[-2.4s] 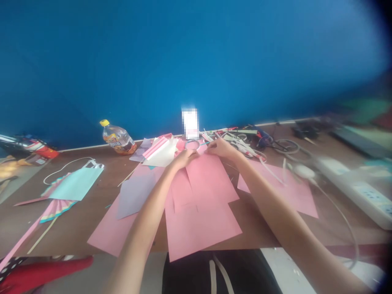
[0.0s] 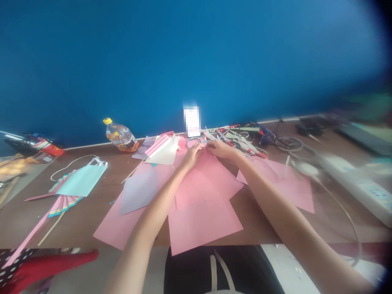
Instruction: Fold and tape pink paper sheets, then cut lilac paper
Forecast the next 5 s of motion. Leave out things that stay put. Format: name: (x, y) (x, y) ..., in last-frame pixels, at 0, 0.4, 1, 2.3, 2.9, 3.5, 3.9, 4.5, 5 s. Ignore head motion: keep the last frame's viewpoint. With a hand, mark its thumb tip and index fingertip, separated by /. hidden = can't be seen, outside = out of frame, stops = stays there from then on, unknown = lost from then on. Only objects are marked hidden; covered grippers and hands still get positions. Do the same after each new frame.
pink paper sheet with taped edge: (213, 175) (213, 175) (214, 175) (214, 180) (216, 180) (217, 180) stops
left hand: (203, 149)/(206, 150) (203, 149)/(204, 150) (203, 150)/(202, 144) (203, 151)/(197, 149) (202, 152)/(199, 149) (203, 153)/(200, 149) (204, 151)/(200, 149) (203, 157)/(202, 149) (202, 157)/(203, 151)

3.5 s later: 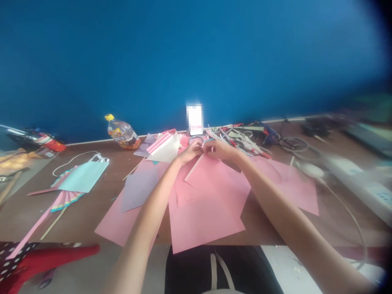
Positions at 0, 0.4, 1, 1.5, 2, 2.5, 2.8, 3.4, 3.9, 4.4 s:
right hand: (212, 153)/(208, 155) (211, 153)/(208, 153) (209, 149)/(209, 151) (207, 148)/(207, 149) (209, 144)/(206, 142) (208, 146)/(209, 150) (208, 147)/(207, 148) (217, 141)/(214, 138) (244, 134)/(243, 131) (223, 140)/(221, 138)

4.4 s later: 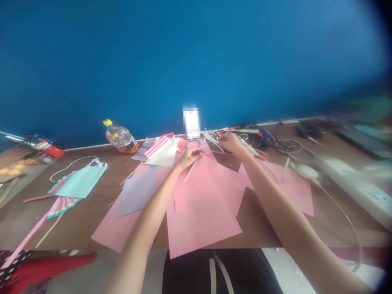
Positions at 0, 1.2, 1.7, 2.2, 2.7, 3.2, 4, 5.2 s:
pink paper sheet with taped edge: (215, 181) (209, 168) stops
white tape roll: (194, 145) (207, 129) (203, 137) (200, 137) (196, 141) (205, 149) (194, 150) (201, 143)
left hand: (204, 155)/(205, 153) (192, 149)/(192, 147) (197, 145)/(200, 142) (202, 146)/(203, 148) (197, 141)/(197, 137) (201, 144)/(200, 144) (198, 139)/(193, 141) (197, 141)/(197, 143)
right hand: (220, 144)/(219, 142) (214, 128)/(213, 131) (207, 132)/(208, 133) (202, 140)/(203, 135) (203, 144)/(200, 143) (207, 140)/(203, 141) (199, 139)/(200, 147) (202, 145)/(200, 139)

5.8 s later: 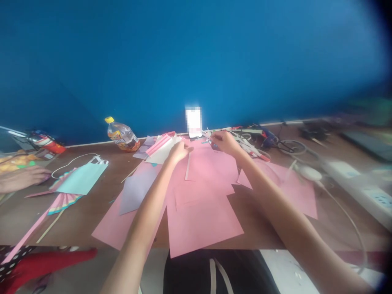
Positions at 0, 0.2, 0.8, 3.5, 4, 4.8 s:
pink paper sheet with taped edge: (211, 164) (210, 164) (207, 168) hidden hidden (205, 171)
white tape roll: (214, 143) (213, 142) (210, 143) (209, 153) stops
left hand: (194, 148)/(189, 147) (192, 157)/(188, 155) (201, 146)/(199, 149) unknown
right hand: (211, 140)/(211, 143) (210, 141)/(210, 143) (205, 144)/(206, 139) (204, 145)/(202, 149) stops

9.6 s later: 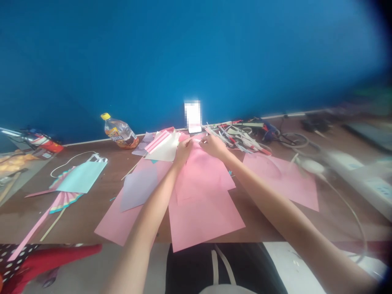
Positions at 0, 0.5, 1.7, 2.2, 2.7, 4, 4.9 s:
white tape roll: (208, 147) (216, 148) (224, 149) (220, 153) (227, 154) (227, 157) (207, 134)
left hand: (194, 140)/(192, 148) (192, 140)/(188, 148) (198, 150)/(199, 147) stops
right hand: (202, 143)/(202, 148) (212, 143)/(212, 148) (221, 144)/(214, 144) (214, 142)/(211, 145) (217, 147)/(216, 152) (215, 147)/(217, 152) (203, 122)/(200, 127)

